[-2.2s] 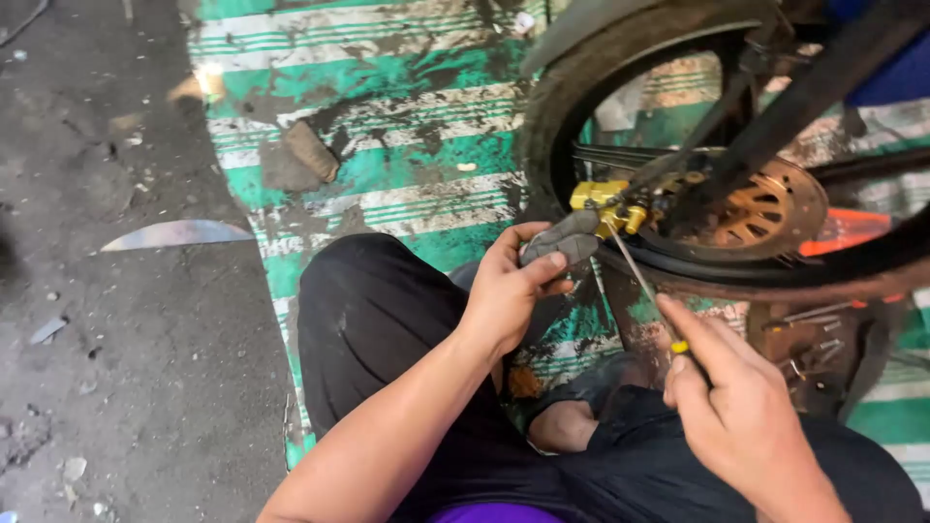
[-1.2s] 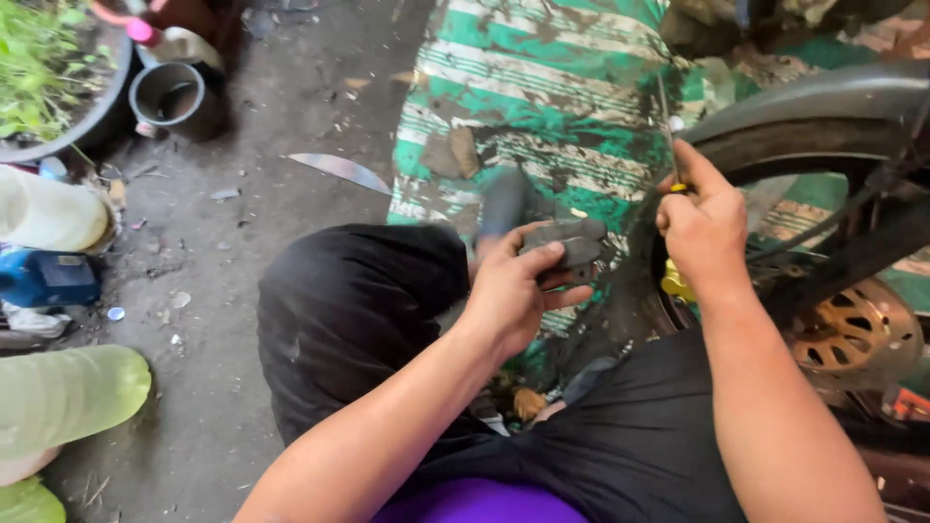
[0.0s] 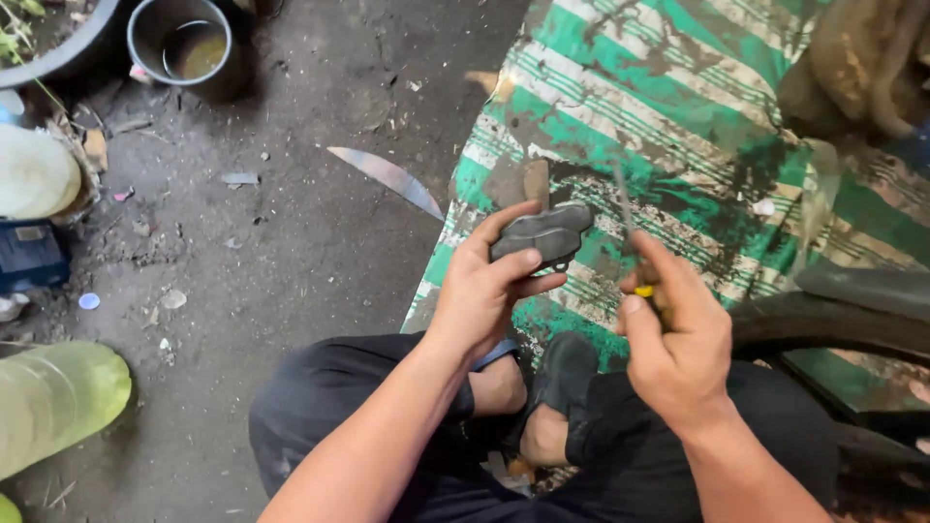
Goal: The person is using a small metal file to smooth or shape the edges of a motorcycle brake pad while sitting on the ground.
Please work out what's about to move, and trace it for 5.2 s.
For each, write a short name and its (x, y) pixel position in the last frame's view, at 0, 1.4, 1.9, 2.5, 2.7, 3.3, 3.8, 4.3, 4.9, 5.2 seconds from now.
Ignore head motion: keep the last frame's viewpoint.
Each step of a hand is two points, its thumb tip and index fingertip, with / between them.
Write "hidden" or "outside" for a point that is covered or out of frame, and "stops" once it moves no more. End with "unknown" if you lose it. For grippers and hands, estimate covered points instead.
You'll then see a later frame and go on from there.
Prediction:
small metal file with yellow and black handle: (632, 232) (631, 169) (632, 170) (618, 190) (572, 243) (547, 250) (521, 266) (602, 219) (603, 191) (606, 193)
dark gray brake pad: (538, 247) (263, 425) (281, 409) (266, 410) stops
dark gray brake pad: (552, 221) (534, 246) (537, 254) (534, 259) (513, 245) (502, 239) (502, 234) (506, 238) (540, 262) (540, 264)
left hand: (531, 262)/(535, 204) (228, 424)/(235, 413) (297, 396)/(265, 373) (522, 271)/(530, 236) (506, 263)/(508, 225) (491, 254)/(501, 230) (491, 255)/(497, 228) (482, 263)/(498, 228) (512, 308)/(535, 249) (510, 304)/(533, 249)
right hand: (635, 305)/(636, 242) (584, 246)/(608, 231) (590, 253)/(610, 235) (603, 241)/(605, 249) (585, 294)/(581, 238) (581, 313)/(561, 263) (569, 327)/(541, 282) (629, 289)/(622, 236) (595, 256)/(592, 241) (596, 260)/(595, 248)

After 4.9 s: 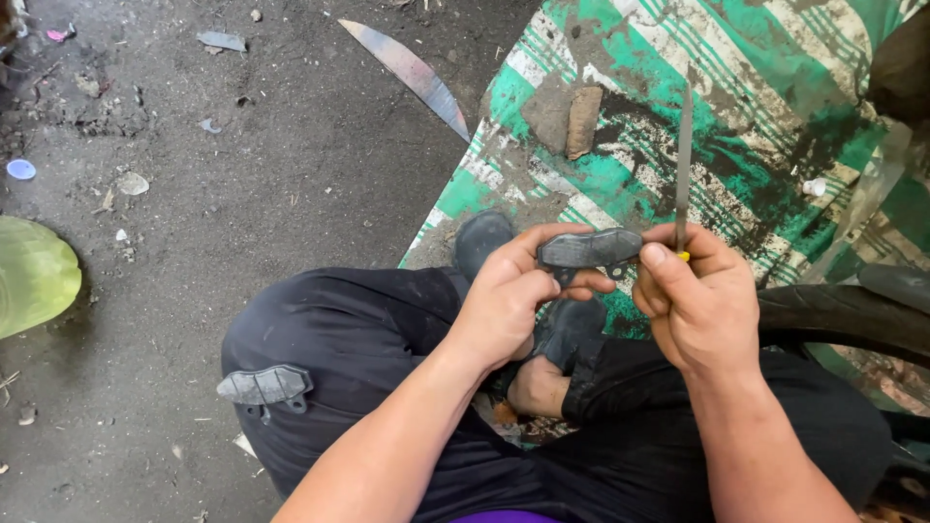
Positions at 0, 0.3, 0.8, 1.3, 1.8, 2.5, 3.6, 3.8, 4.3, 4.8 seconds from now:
dark gray brake pad: (589, 248) (589, 250) (587, 252) (586, 251) (589, 272) (593, 254) (600, 253) (602, 253) (600, 254) (582, 242)
left hand: (548, 294)/(586, 232) (547, 290)/(582, 231) (544, 291)/(580, 229) (546, 292)/(580, 229) (585, 294)/(572, 244) (547, 251)/(565, 225) (555, 256)/(567, 230) (555, 257)/(568, 234) (557, 259)/(569, 234) (543, 245)/(555, 220)
right hand: (654, 254)/(654, 236) (654, 259)/(655, 245) (652, 261)/(653, 245) (650, 257)/(650, 244) (646, 227)/(642, 223) (645, 239)/(640, 228) (650, 234)/(647, 226) (650, 235)/(647, 227) (647, 234)/(646, 227) (664, 222)/(664, 221)

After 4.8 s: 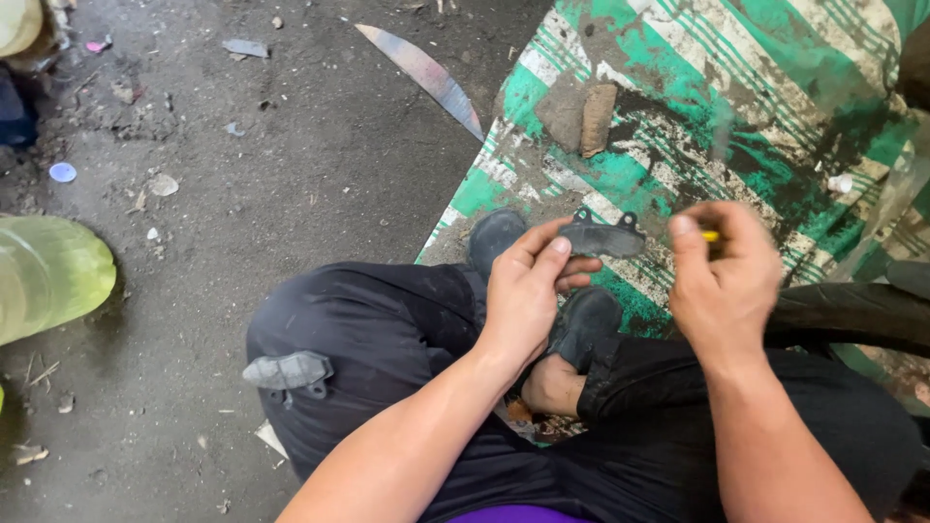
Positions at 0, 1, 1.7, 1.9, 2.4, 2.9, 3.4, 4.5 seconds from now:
small metal file with yellow and black handle: (716, 182) (317, 291) (647, 159) (652, 144) (649, 145) (653, 142) stops
dark gray brake pad: (286, 370) (322, 364) (633, 262) (602, 229) (584, 205) (589, 206) stops
dark gray brake pad: (600, 240) (585, 220) (584, 280) (561, 274) (551, 262) stops
left hand: (560, 243)/(572, 218) (563, 187)/(582, 184) (606, 243)/(609, 248) (566, 225)/(572, 229) (551, 211)/(560, 208) (553, 213)/(563, 212) stops
right hand: (684, 219)/(684, 218) (361, 358)/(358, 329) (636, 233)/(638, 219) (640, 196)/(637, 197) (630, 206)/(630, 195) (635, 205)/(632, 194) stops

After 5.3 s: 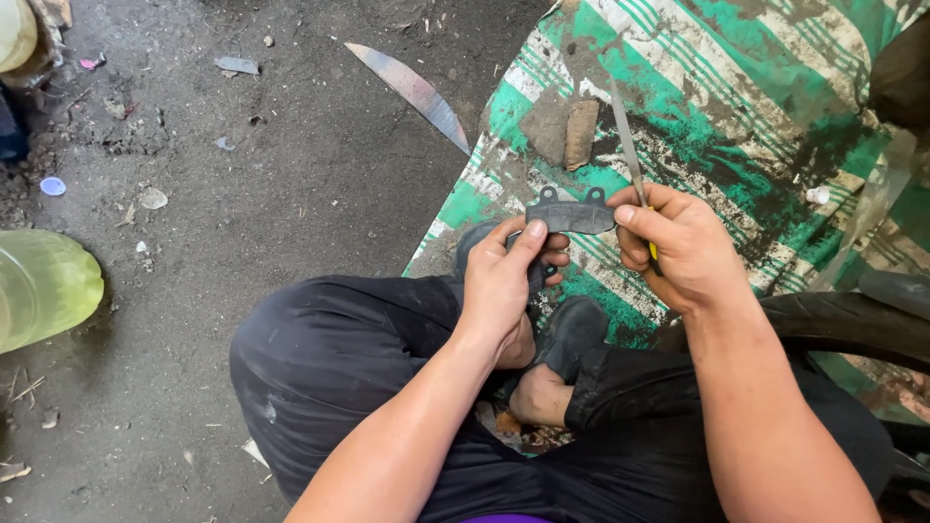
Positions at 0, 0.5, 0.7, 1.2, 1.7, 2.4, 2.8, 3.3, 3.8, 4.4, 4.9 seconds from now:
small metal file with yellow and black handle: (631, 154) (631, 156) (629, 156) (638, 158) (332, 309) (661, 190) (641, 177) (654, 172) (626, 178) (596, 214) (591, 241)
dark gray brake pad: (571, 216) (571, 218) (571, 216) (573, 217) (322, 410) (312, 404) stops
dark gray brake pad: (536, 273) (536, 273) (536, 273) (543, 272) (532, 238) (578, 287) (576, 261) (568, 242) (544, 227) (538, 224) (526, 221)
left hand: (537, 224)/(544, 224) (538, 225)/(544, 226) (536, 225)/(542, 226) (542, 222)/(550, 226) (474, 202)/(535, 185) (518, 203)/(622, 280) (536, 215)/(578, 245) (581, 250)/(583, 228) (554, 231)/(555, 204) (551, 236)/(554, 207) (536, 228)/(542, 205)
right hand: (619, 211)/(612, 201) (619, 212)/(612, 203) (619, 211)/(611, 203) (618, 218)/(615, 204) (374, 387)/(363, 364) (638, 268)/(638, 240) (621, 236)/(617, 231) (624, 230)/(623, 226) (641, 231)/(639, 186) (634, 294)/(619, 236) (642, 309)/(616, 265)

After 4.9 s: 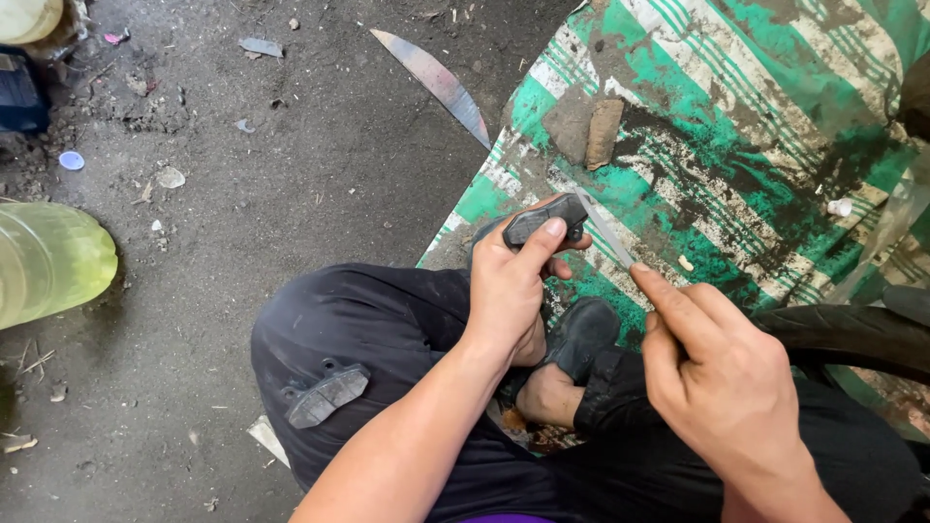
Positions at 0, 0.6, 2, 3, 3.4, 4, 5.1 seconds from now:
small metal file with yellow and black handle: (615, 245) (605, 239) (581, 219) (585, 223) (607, 226) (578, 187) (626, 207)
dark gray brake pad: (546, 221) (550, 221) (567, 237) (561, 222) (549, 210) (573, 222) (559, 214)
left hand: (556, 229)/(563, 205) (564, 233)/(568, 199) (577, 251)/(582, 229) (571, 236)/(574, 211) (561, 222)/(563, 193) (580, 235)/(581, 209) (567, 227)/(572, 203)
right hand: (663, 317)/(640, 271) (656, 305)/(637, 269) (616, 277)/(599, 240) (628, 287)/(607, 249) (652, 298)/(637, 261) (614, 246)/(597, 215) (664, 271)/(656, 239)

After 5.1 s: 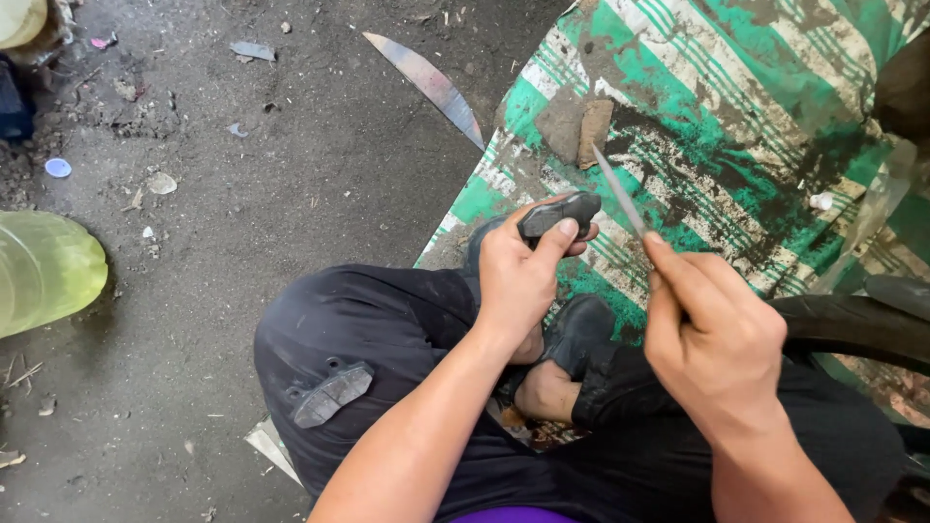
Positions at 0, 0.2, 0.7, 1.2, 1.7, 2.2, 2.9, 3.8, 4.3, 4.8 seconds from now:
small metal file with yellow and black handle: (628, 208) (609, 231) (596, 182) (610, 240) (627, 212) (609, 229) (622, 234) (610, 207) (614, 233) (620, 197)
dark gray brake pad: (559, 215) (557, 212) (575, 228) (563, 214) (561, 221) (572, 219) (569, 215) (583, 230) (562, 210) (556, 216)
left hand: (568, 228)/(572, 205) (566, 225)/(572, 203) (586, 241)/(589, 213) (571, 229)/(573, 201) (569, 234)/(574, 212) (579, 235)/(581, 206) (580, 227)/(582, 202) (594, 243)/(592, 214) (569, 220)/(572, 193) (571, 225)/(576, 203)
right hand: (664, 270)/(656, 239) (650, 299)/(637, 265) (632, 242)/(619, 211) (655, 312)/(638, 275) (664, 277)/(653, 243) (649, 299)/(633, 266) (664, 301)/(650, 267) (644, 268)/(631, 235) (655, 291)/(634, 266) (655, 254)/(633, 228)

